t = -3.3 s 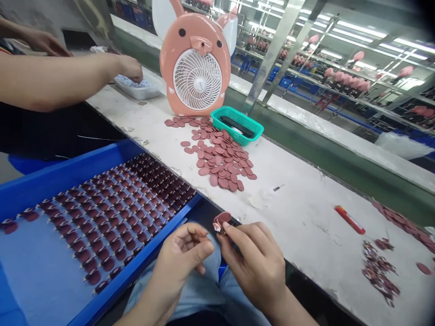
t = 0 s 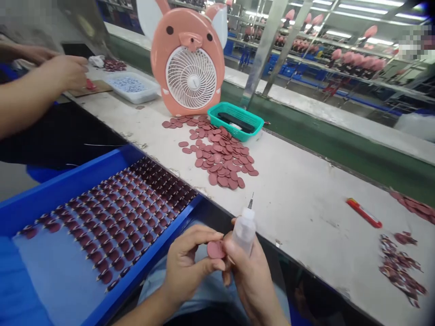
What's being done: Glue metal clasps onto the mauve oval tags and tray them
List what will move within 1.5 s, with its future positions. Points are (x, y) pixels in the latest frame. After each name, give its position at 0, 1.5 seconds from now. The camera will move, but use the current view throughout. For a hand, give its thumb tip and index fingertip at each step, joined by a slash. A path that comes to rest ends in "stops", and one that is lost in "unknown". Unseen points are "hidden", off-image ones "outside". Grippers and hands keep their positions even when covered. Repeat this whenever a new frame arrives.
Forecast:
left hand: (225, 262)/(219, 240) (215, 259)/(217, 243)

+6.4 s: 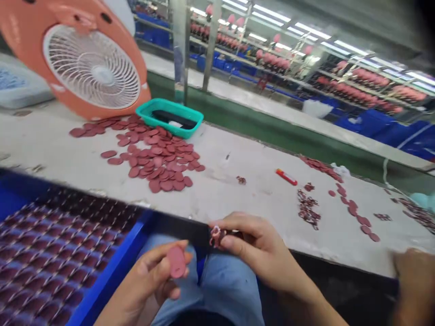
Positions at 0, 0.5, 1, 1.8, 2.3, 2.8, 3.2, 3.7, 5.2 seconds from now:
mauve oval tag: (177, 262) (172, 294) (168, 291) (164, 286) (158, 297) (156, 297) (156, 295) (153, 295) outside
metal clasp with strap: (217, 236) (182, 281) (175, 285) (171, 284) (168, 301) (169, 299) (164, 299) (159, 300) outside
left hand: (168, 258)/(177, 249) (169, 290)/(180, 288) (164, 285)/(181, 279) (160, 277)/(177, 277) (155, 289)/(172, 291) (149, 297)/(168, 295) (154, 293)/(171, 287) (150, 294)/(166, 285) outside
right hand: (221, 241)/(209, 229) (185, 297)/(180, 284) (178, 297)/(171, 291) (174, 293)/(166, 292) (173, 309)/(160, 308) outside/(151, 282) (168, 308)/(160, 299) (162, 310)/(157, 303) unknown

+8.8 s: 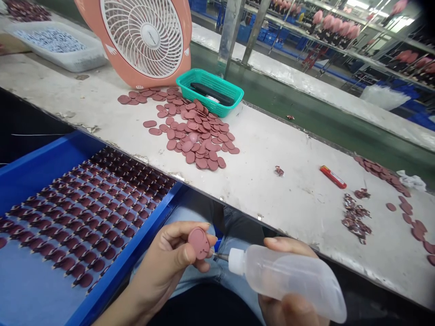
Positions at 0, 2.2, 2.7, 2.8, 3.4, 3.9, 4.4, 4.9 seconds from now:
clear glue bottle: (288, 276) (251, 149) stops
mauve oval tag: (198, 244) hidden (202, 205) (199, 217) (191, 240) (190, 244) (186, 254) (178, 257)
metal clasp with strap: hidden (337, 129) (310, 124) (256, 178) (202, 233) (201, 243) (194, 269) (189, 258)
right hand: (294, 296)/(272, 246) (336, 121)/(337, 122) (307, 128)/(304, 126) (262, 178)/(261, 171) (204, 246)/(193, 237) (206, 252)/(195, 246) (200, 273)/(189, 271) (189, 304)/(173, 250)

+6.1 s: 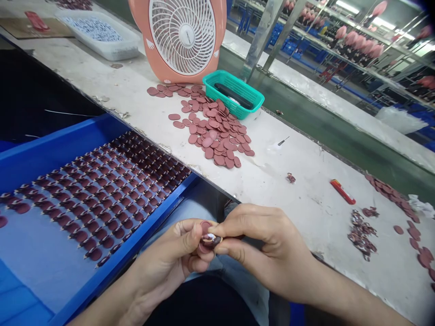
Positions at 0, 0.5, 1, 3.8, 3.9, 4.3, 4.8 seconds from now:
clear glue bottle: (271, 151) (271, 151) (271, 151) (271, 151) (271, 151) (253, 187) (227, 234)
mauve oval tag: (206, 233) (198, 235) (197, 227) hidden hidden hidden hidden
metal clasp with strap: (211, 239) (204, 240) (201, 231) hidden hidden hidden hidden
mauve oval tag: hidden hidden hidden hidden hidden (201, 188) (194, 233)
left hand: (213, 234)/(213, 234) (196, 230)/(207, 234) (200, 228)/(199, 227) (186, 173)/(187, 152) (206, 178)/(210, 153) (197, 187)/(200, 183) (209, 252)/(214, 264)
right hand: (217, 246)/(209, 245) (208, 241)/(193, 243) (205, 237)/(197, 235) (255, 162)/(281, 150) unknown

